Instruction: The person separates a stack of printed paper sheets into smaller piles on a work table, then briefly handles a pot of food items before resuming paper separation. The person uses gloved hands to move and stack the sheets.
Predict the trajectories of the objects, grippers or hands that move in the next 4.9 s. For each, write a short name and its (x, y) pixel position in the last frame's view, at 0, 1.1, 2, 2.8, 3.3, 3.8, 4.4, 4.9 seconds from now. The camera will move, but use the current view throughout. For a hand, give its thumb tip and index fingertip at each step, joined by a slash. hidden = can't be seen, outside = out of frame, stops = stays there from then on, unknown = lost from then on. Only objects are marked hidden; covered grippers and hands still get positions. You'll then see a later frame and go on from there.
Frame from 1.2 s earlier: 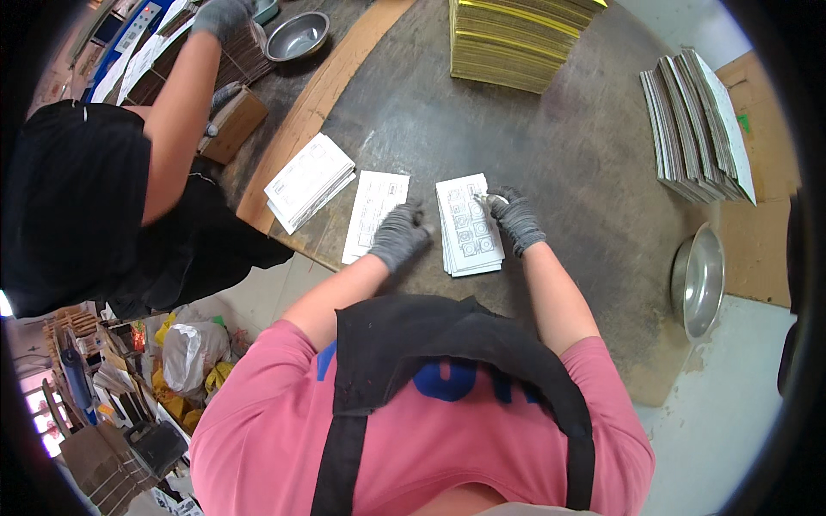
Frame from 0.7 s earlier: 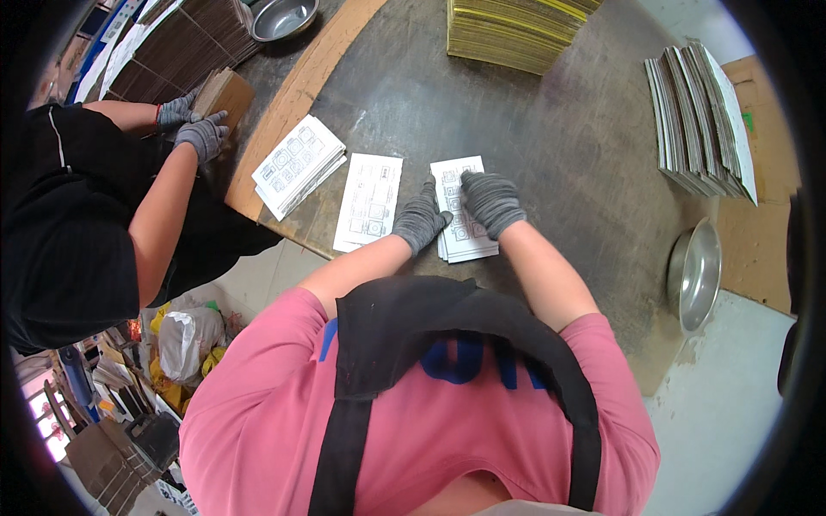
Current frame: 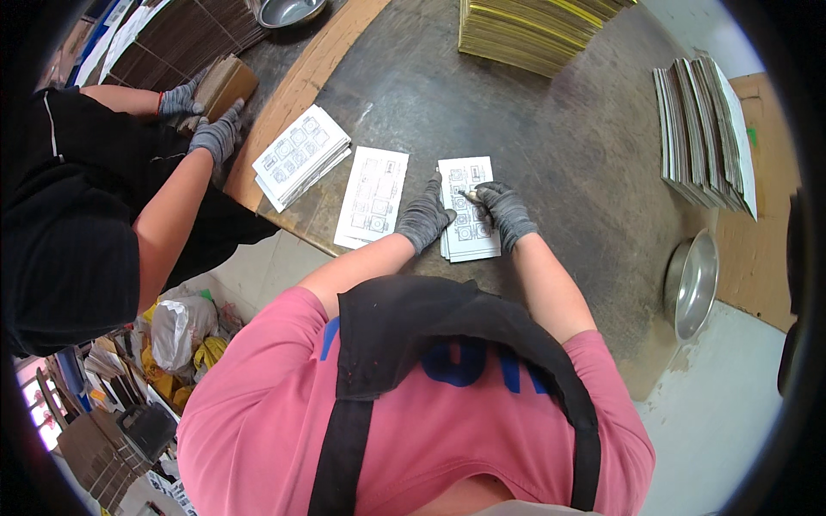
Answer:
small metal hand tool: (471, 195) (508, 200) hidden hidden (515, 210) (502, 206) (489, 189) (491, 188)
white printed sheet: (470, 206) (448, 192) (386, 196) (386, 196) (386, 196) hidden hidden hidden
white printed sheet: hidden (472, 204) (472, 204) (472, 204) (468, 203) (385, 201) stops
left hand: (452, 217)/(435, 179) (431, 200)/(430, 184) (449, 217)/(434, 179) (450, 215)/(435, 178) (442, 209)/(434, 180) (361, 202)/(354, 175) (446, 216)/(434, 187) (446, 214)/(436, 185)
right hand: (471, 192)/(474, 194) (512, 201)/(506, 202) (486, 179)/(488, 176) (450, 209)/(453, 203) (510, 212)/(511, 207) (500, 209)/(499, 203) (489, 188)/(488, 183) (493, 189)/(495, 186)

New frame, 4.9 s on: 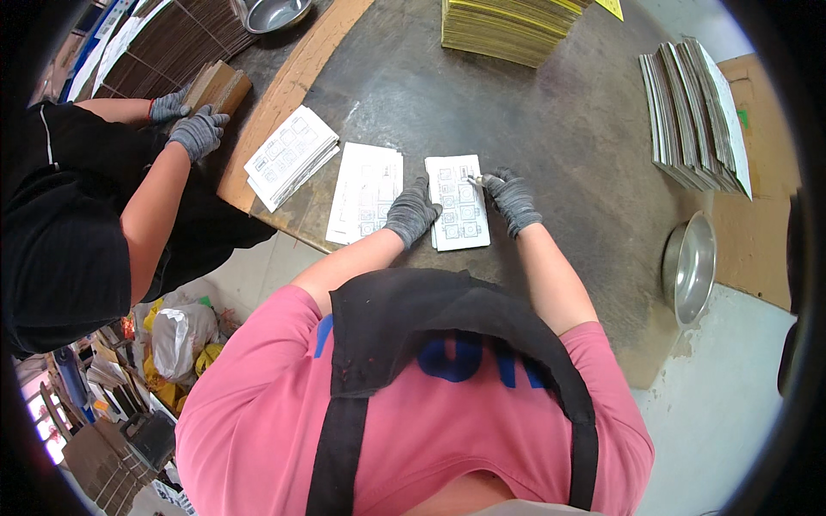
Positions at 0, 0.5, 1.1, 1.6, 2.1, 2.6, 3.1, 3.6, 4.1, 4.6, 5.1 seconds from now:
small metal hand tool: (480, 179) (473, 186) (464, 195) (479, 193) (493, 192) (476, 200) (475, 178) (465, 184) (454, 191) (478, 189) (500, 188)
white printed sheet: (458, 201) (458, 201) (458, 201) (458, 201) (456, 201) (439, 190) (380, 195) stops
left hand: (437, 207)/(426, 179) (437, 206)/(425, 177) (438, 207)/(426, 178) (440, 209)/(425, 181) (427, 201)/(422, 171) (423, 188)/(418, 171) (426, 203)/(414, 179) (432, 202)/(418, 177) (435, 201)/(419, 179) (435, 199)/(424, 182) (425, 187)/(418, 179)
right hand: (482, 180)/(485, 177) (471, 177)/(470, 172) (464, 191)/(465, 190) (451, 193)/(456, 192) (491, 193)/(493, 191) (474, 203)/(478, 194) (474, 179)/(476, 173) (464, 174)/(464, 175) (451, 187)/(456, 189) (429, 197)/(432, 198) (495, 187)/(496, 186)

